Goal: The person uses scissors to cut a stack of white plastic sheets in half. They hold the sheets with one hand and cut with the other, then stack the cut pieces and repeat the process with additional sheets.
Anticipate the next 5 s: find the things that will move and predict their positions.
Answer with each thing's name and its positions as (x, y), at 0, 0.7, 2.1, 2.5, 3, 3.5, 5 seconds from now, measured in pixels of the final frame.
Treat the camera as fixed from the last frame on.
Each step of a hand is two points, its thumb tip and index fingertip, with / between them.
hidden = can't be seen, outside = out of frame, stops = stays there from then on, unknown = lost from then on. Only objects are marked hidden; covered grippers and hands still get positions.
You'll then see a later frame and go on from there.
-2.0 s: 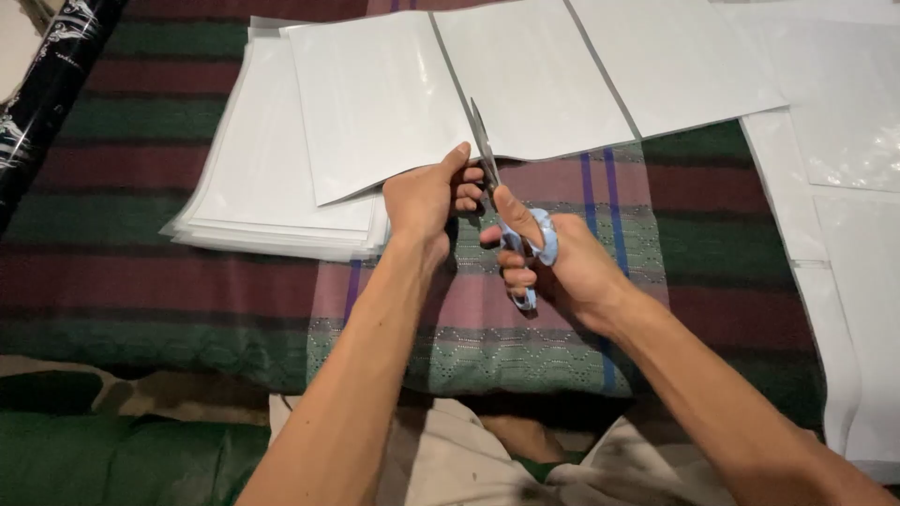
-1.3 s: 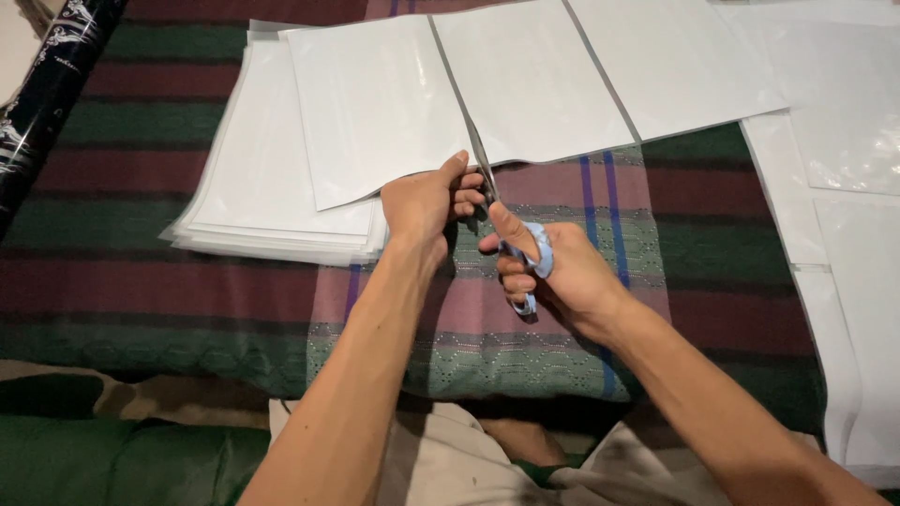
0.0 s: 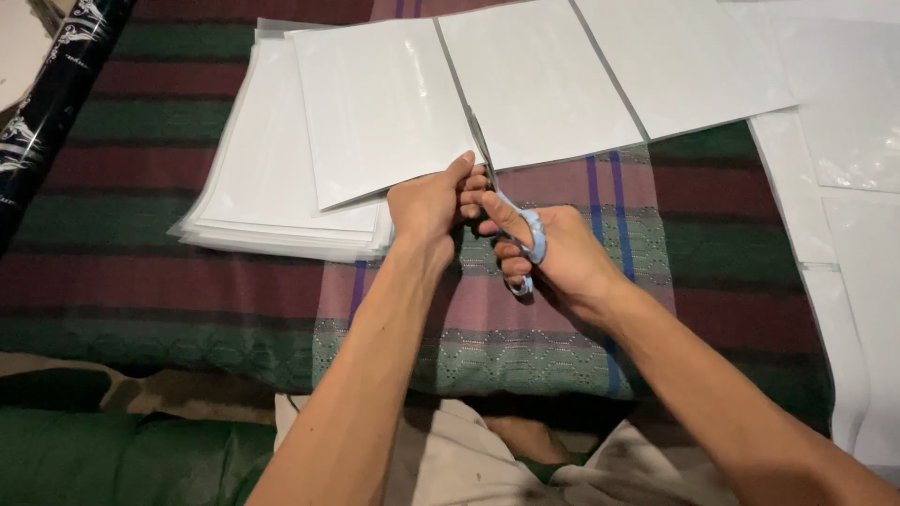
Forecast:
blue-handled scissors: (501, 200) (500, 197) (495, 174) (496, 178) (509, 184) (498, 163) (621, 79)
left hand: (470, 157)/(478, 173) (472, 158)/(479, 175) (474, 154)/(481, 174) (454, 117)/(464, 169) (454, 150)/(430, 122) (452, 148)/(425, 116) (404, 150)/(306, 117)
right hand: (484, 188)/(494, 239) (484, 186)/(490, 234) (476, 160)/(494, 209) (475, 163)/(488, 212) (495, 172)/(499, 218) (489, 140)/(491, 196) (573, 137)/(640, 100)

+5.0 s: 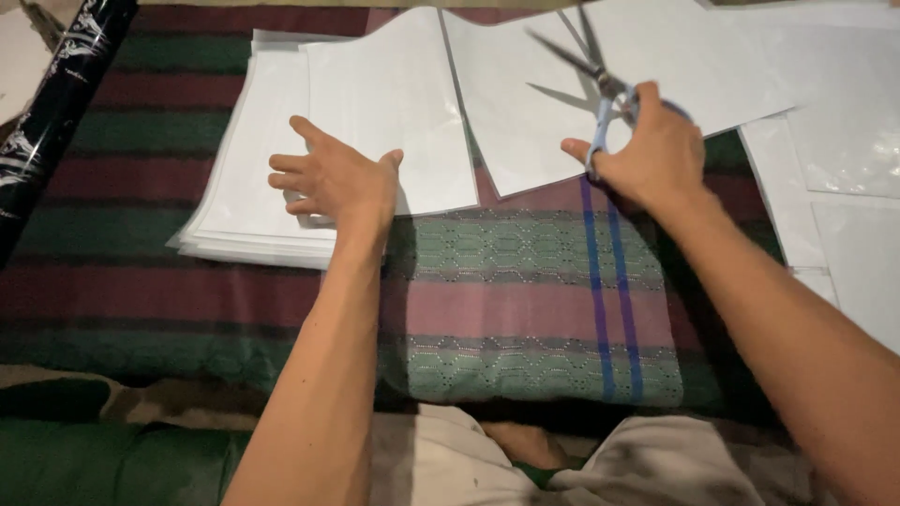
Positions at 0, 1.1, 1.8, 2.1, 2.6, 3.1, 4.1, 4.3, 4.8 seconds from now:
blue-handled scissors: (609, 87) (627, 123) (653, 116) (646, 103) (546, 201) (514, 179) (498, 163) (495, 160) (493, 151)
single white plastic sheet: (388, 119) (389, 130) (412, 106) (409, 128) (406, 124) (405, 127) stops
two-panel white plastic sheet: (607, 82) (614, 117) (645, 113) (636, 119) (642, 111) stops
left hand: (398, 159)/(300, 127) (430, 236)/(437, 133) (399, 173)/(428, 162) (410, 201)/(403, 203) (458, 151)/(466, 137) (463, 152)/(473, 129) (445, 124)/(444, 109) (452, 139)/(439, 110) (453, 149)/(434, 119)
right hand: (563, 144)/(628, 107) (566, 164)/(647, 149) (591, 156)/(674, 143) (583, 154)/(666, 137) (545, 142)/(554, 226) (510, 124)/(503, 198) (473, 135)/(493, 188) (470, 139)/(489, 188) (468, 129)/(483, 175)

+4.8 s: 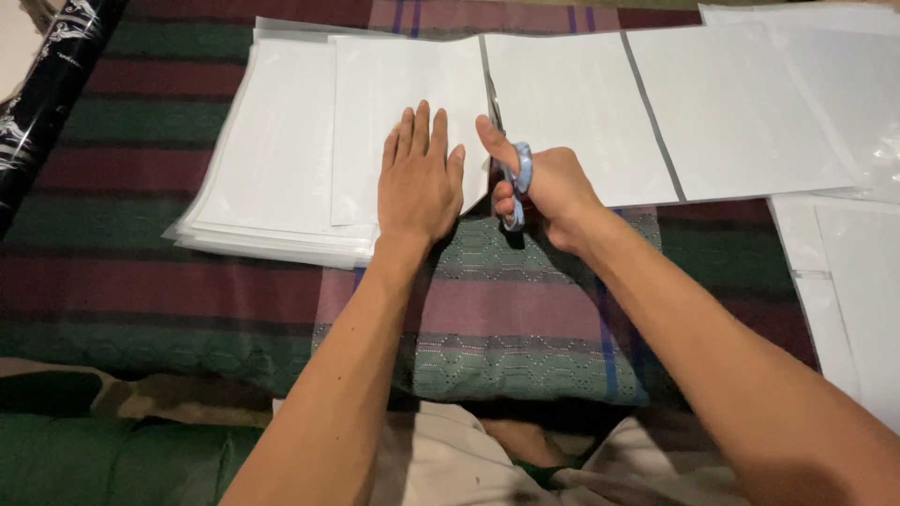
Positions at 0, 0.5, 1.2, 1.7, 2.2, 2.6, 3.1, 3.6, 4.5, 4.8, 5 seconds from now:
blue-handled scissors: (503, 150) (501, 144) (499, 128) (500, 126) (499, 128) (496, 117) (495, 93) (497, 90) (531, 87) (558, 102) (556, 107)
left hand: (461, 147)/(441, 116) (461, 148)/(443, 117) (461, 148)/(443, 118) (462, 147)/(444, 118) (462, 148)/(442, 118) (461, 147)/(441, 117) (459, 149)/(443, 113) (458, 149)/(442, 114) (448, 151)/(418, 95) (413, 155)/(328, 123) (405, 164)/(311, 114)
right hand: (478, 127)/(492, 175) (478, 125)/(491, 174) (474, 103)/(490, 157) (476, 97)/(495, 157) (474, 105)/(491, 152) (465, 88)/(487, 141) (466, 61)/(487, 114) (470, 56)/(489, 103) (523, 137)/(540, 142) (524, 156)/(579, 125) (526, 160)/(577, 129)

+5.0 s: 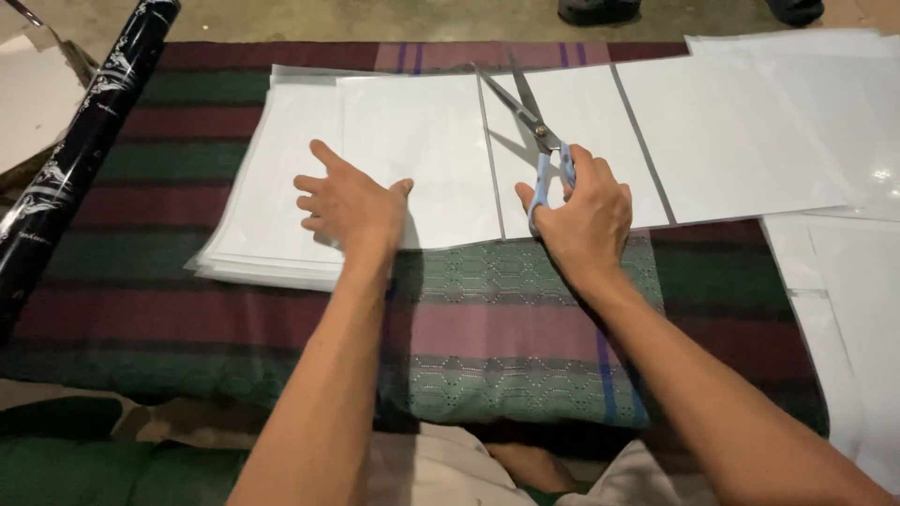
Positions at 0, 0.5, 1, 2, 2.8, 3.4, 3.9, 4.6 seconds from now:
blue-handled scissors: (544, 138) (550, 138) (548, 138) (565, 127) (599, 121) (609, 120) (546, 241) (553, 218)
single white plastic sheet: (415, 160) (336, 178) (322, 166) stops
two-panel white plastic sheet: (641, 142) (641, 142) (641, 142) (641, 142) (643, 136) (637, 127) (548, 100) (542, 114)
left hand: (405, 193)/(318, 151) (245, 176)/(240, 166) (237, 175)/(229, 172) (418, 160)/(388, 146) (537, 200)/(513, 199) (522, 169)/(508, 153) (418, 104)/(383, 105) (424, 142)/(386, 168)
right hand: (518, 187)/(565, 157) (518, 187)/(571, 151) (515, 188)/(572, 152) (514, 176)/(583, 143) (543, 170)/(610, 145) (572, 169)/(605, 140) (571, 212)/(538, 283) (537, 187)/(530, 237)

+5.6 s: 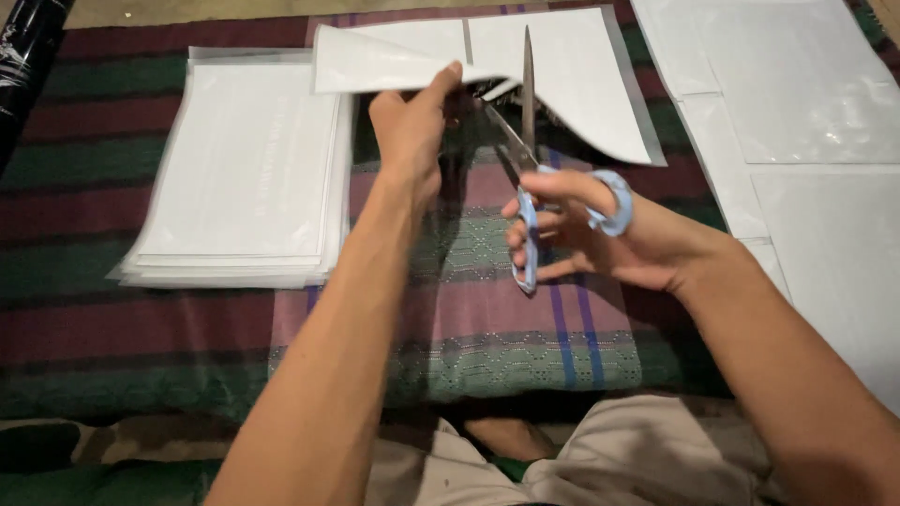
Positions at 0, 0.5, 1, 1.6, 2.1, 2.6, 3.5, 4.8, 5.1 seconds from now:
blue-handled scissors: (532, 174) (503, 190) (503, 193) (500, 198) (498, 199) (499, 201) (498, 208) (491, 190) (493, 186)
two-panel white plastic sheet: (472, 63) (472, 88) (471, 89) (470, 93) stops
left hand: (456, 66)/(434, 95) (459, 137)/(446, 159) (467, 148)/(456, 163) (470, 153)/(462, 169) (471, 157)/(464, 169) (472, 159)/(465, 172) (467, 161)/(467, 179) (472, 159)/(462, 181) (462, 166)/(457, 188)
right hand: (522, 184)/(512, 217) (478, 179)/(485, 236) (484, 182)/(480, 238) (475, 190)/(478, 241) (469, 194)/(479, 245) (468, 197)/(479, 247) (469, 215)/(485, 254) (457, 184)/(479, 231) (466, 186)/(485, 225)

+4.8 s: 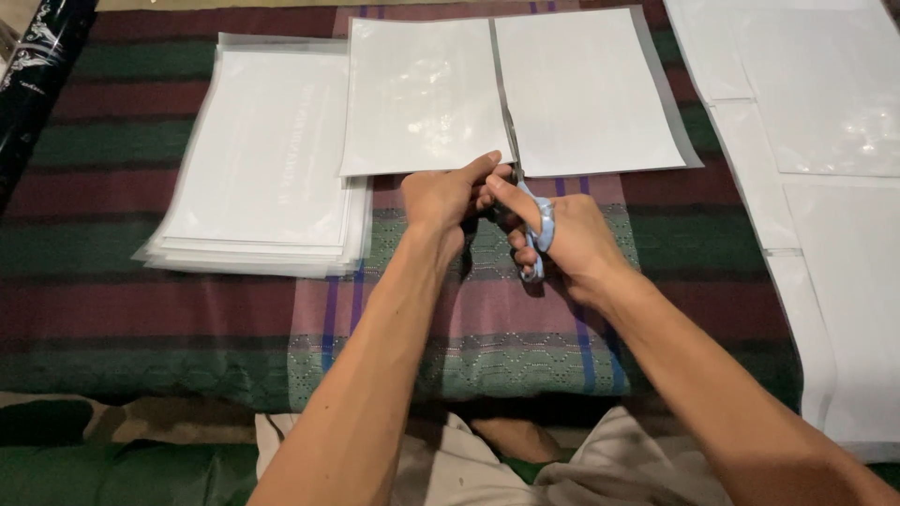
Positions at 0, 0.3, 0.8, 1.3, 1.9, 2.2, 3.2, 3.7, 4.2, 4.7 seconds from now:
blue-handled scissors: (522, 187) (524, 183) (527, 172) (527, 156) (522, 150) (519, 134) (518, 137) (512, 139) (516, 123) (519, 125)
two-panel white plastic sheet: (502, 93) (501, 93) (505, 100) (506, 105) (505, 103) (506, 108) (507, 104) (496, 110) stops
left hand: (502, 154)/(489, 177) (491, 162)/(483, 183) (501, 172)/(493, 186) (504, 172)/(505, 185) (499, 166)/(503, 182) (506, 166)/(506, 188) (485, 131)/(461, 105) (476, 148)/(451, 118) stops
right hand: (488, 179)/(507, 228) (497, 181)/(512, 222) (502, 162)/(519, 206) (500, 135)/(513, 194) (496, 133)/(510, 189) (493, 120)/(513, 177) (489, 124)/(521, 174) (489, 126)/(508, 180) (497, 93)/(514, 162) (511, 111)/(529, 175)

